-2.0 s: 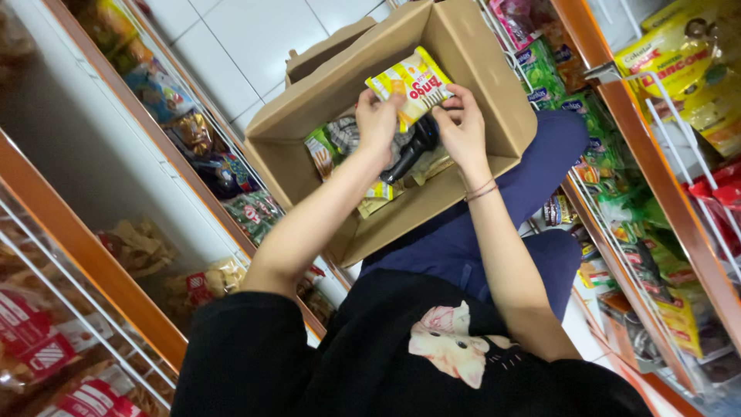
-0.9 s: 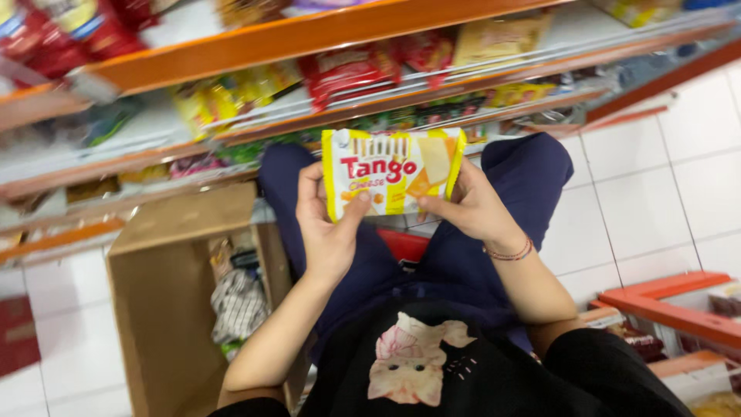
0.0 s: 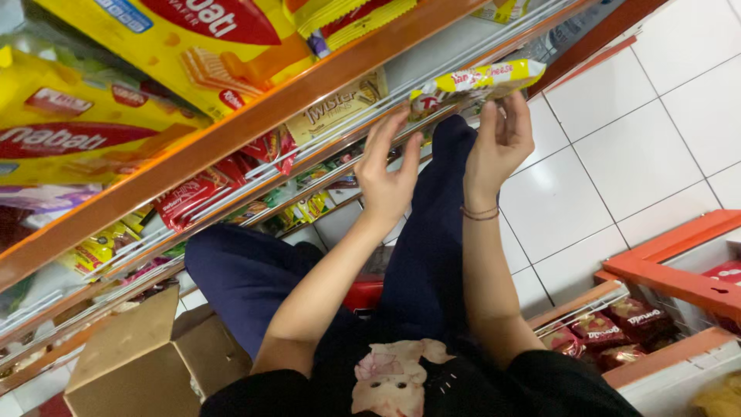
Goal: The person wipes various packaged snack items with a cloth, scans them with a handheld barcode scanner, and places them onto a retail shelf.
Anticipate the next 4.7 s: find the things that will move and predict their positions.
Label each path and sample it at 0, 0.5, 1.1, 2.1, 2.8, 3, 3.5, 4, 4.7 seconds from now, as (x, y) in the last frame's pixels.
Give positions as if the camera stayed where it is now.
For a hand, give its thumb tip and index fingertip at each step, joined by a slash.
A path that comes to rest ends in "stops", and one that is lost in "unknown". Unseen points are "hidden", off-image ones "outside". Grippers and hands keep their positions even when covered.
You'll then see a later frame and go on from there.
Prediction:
yellow Tango cheese wafer pack: (477, 83) (490, 28) (461, 54) (442, 43) hidden hidden hidden hidden hidden
yellow Tango cheese wafer pack: (248, 408) (248, 408) (248, 408) (248, 408) (248, 408) (248, 408) (248, 408) (197, 394) (224, 364)
white checkered cloth: (230, 383) (230, 383) (230, 383) (230, 383) (230, 383) (230, 383) (217, 385) (228, 404) (228, 404)
black handheld barcode scanner: (214, 364) (214, 364) (214, 364) (214, 364) (214, 364) (214, 364) (214, 364) (214, 364) (223, 335)
left hand: (417, 133)/(404, 112) (443, 120)/(408, 68) (446, 118)/(417, 73) (359, 208)/(343, 188) (203, 381)/(177, 381) (239, 346)/(235, 344) (233, 348)/(228, 340) (242, 334)/(247, 339) (267, 318)/(243, 327)
right hand: (489, 104)/(509, 84) (478, 69)/(503, 37) (459, 64)/(476, 38) (357, 163)/(347, 149) (184, 351)/(166, 360) (172, 375)/(153, 390) (176, 368)/(160, 378) (181, 364)/(165, 370) (190, 351)/(178, 355)

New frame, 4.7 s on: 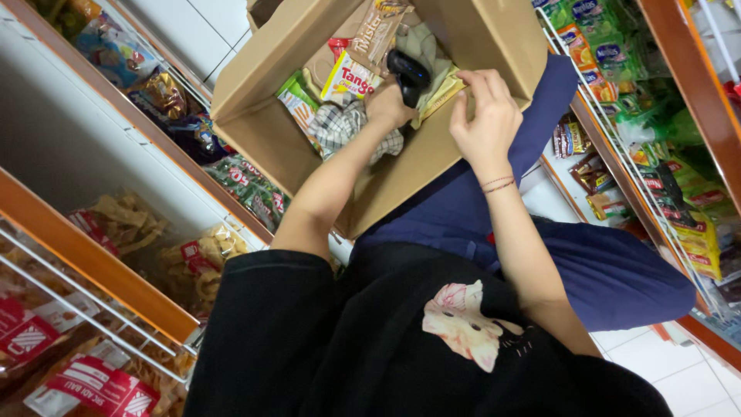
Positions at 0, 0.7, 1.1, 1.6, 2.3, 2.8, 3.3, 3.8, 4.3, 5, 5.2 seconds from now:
black handheld barcode scanner: (408, 79) (444, 96) (479, 112) stops
green spray bottle: hidden hidden hidden (609, 141) (625, 219) (609, 243) (623, 240) (657, 234) (669, 325) (702, 396) outside
left hand: (413, 117)/(388, 80) (437, 94)/(423, 82) (595, 205)/(610, 189) (611, 147)/(602, 143) (620, 210)/(616, 200) (610, 299)/(721, 256) (656, 260)/(685, 245) (669, 236)/(700, 227) (709, 347)/(723, 326) outside outside
right hand: (463, 94)/(460, 78) (477, 108)/(476, 92) (609, 163)/(635, 152) (607, 228)/(622, 221) (578, 223)/(641, 205) (556, 221)/(595, 204) (581, 234)/(630, 219) (656, 282)/(671, 276) (647, 322)/(649, 315) (641, 386)/(647, 384) (633, 390)/(639, 388)

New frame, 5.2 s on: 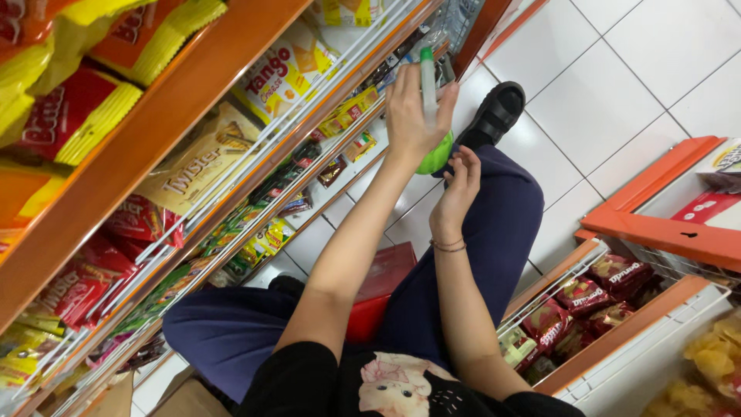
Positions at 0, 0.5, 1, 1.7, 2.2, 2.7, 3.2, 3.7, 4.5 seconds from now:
green spray bottle: (433, 132) (396, 168) (299, 239) (227, 314) (201, 332) (250, 268) (249, 212) (240, 200) hidden
left hand: (453, 86)/(430, 70) (414, 135)/(388, 116) (286, 209)/(272, 207) (196, 298)/(186, 301) (156, 330)/(151, 331) (282, 286)/(210, 284) (260, 264)/(251, 256) (246, 195)/(257, 193) outside
right hand: (459, 160)/(458, 148) (450, 155)/(449, 145) (349, 147)/(346, 142) (271, 225)/(264, 223) (247, 253)/(234, 247) (287, 269)/(251, 233) (286, 217)/(268, 184) (293, 218)/(274, 191) (194, 371)/(166, 380)

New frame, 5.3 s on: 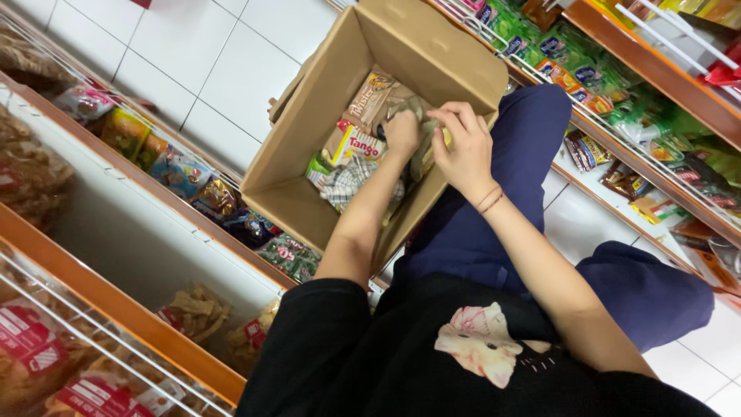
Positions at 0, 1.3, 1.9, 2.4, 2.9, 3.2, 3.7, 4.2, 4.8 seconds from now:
beige-green wiping cloth: (417, 125) (604, 50) (629, 74) (636, 90) (624, 27) (601, 45) (602, 93) (674, 124) outside
left hand: (420, 128)/(412, 126) (583, 80)/(577, 18) (622, 98)/(636, 53) (628, 112)/(662, 76) (611, 58)/(639, 10) (596, 83)/(600, 32) (589, 112)/(615, 104) (637, 141)/(659, 138) outside
right hand: (438, 131)/(432, 116) (700, 156)/(702, 135) (740, 184)/outside (722, 185)/outside (719, 188)/outside (711, 189)/(736, 177) (712, 217)/(740, 207) (711, 233)/(740, 223) outside

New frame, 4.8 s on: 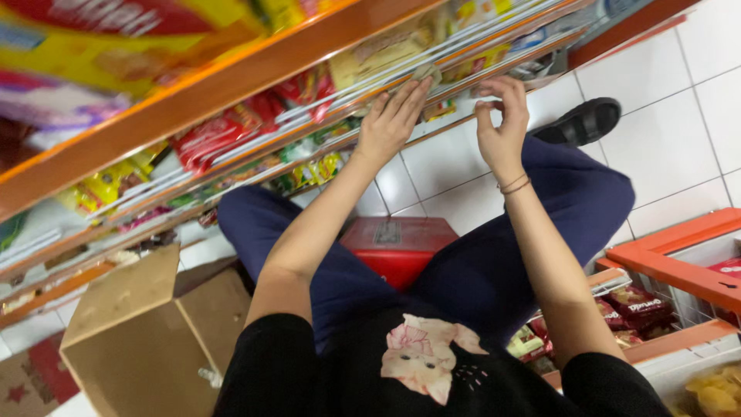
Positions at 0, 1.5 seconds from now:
beige-green wiping cloth: (419, 79) (599, 30)
left hand: (414, 105)/(423, 84) (560, 71)/(601, 33)
right hand: (481, 104)/(480, 86) (638, 103)/(652, 81)

